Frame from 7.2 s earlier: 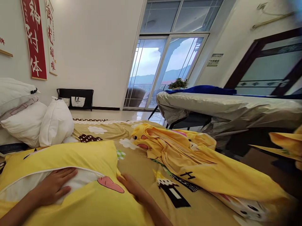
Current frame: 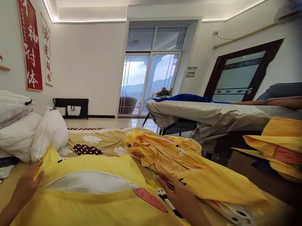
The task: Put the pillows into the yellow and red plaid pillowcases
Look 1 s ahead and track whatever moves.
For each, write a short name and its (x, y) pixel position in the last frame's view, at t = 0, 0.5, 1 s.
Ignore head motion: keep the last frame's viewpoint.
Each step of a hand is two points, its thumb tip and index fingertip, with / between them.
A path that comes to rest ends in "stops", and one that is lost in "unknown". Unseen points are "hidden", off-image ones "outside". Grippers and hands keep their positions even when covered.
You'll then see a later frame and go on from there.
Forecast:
left hand: (42, 171)/(42, 164) (42, 186)/(55, 171) (44, 182)/(47, 187)
right hand: (157, 179)/(153, 175) (138, 185)/(130, 171) (138, 190)/(134, 187)

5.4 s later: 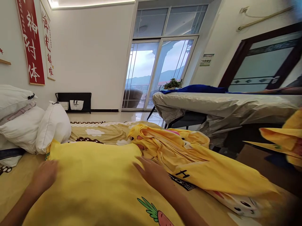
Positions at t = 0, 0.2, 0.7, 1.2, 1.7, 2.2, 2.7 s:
yellow cartoon pillowcase: (97, 185) (96, 182) (94, 179) (95, 177) (90, 168) (89, 169) (92, 179)
left hand: (65, 159)/(69, 154) (85, 144)/(88, 139) (73, 151)/(69, 148) (57, 150)/(57, 149) (55, 141)/(54, 141) unknown
right hand: (133, 163)/(132, 161) (98, 143)/(99, 139) (111, 152)/(110, 150) (132, 154)/(133, 150) (127, 166)/(125, 158) (128, 166)/(125, 158) (107, 163)/(104, 155)

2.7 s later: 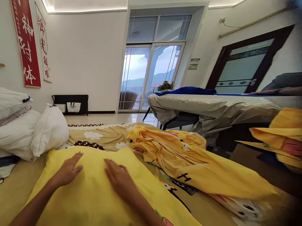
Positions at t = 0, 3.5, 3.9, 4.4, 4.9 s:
yellow cartoon pillowcase: (92, 188) (99, 198) (97, 189) (94, 187) (94, 182)
left hand: (79, 166)/(81, 155) (59, 167)/(61, 156) (91, 167)/(89, 157) (62, 164)/(59, 158) (60, 165)/(58, 159)
right hand: (108, 170)/(104, 161) (133, 166)/(133, 155) (106, 170)/(108, 160) (130, 173)/(133, 164) (130, 174)/(134, 165)

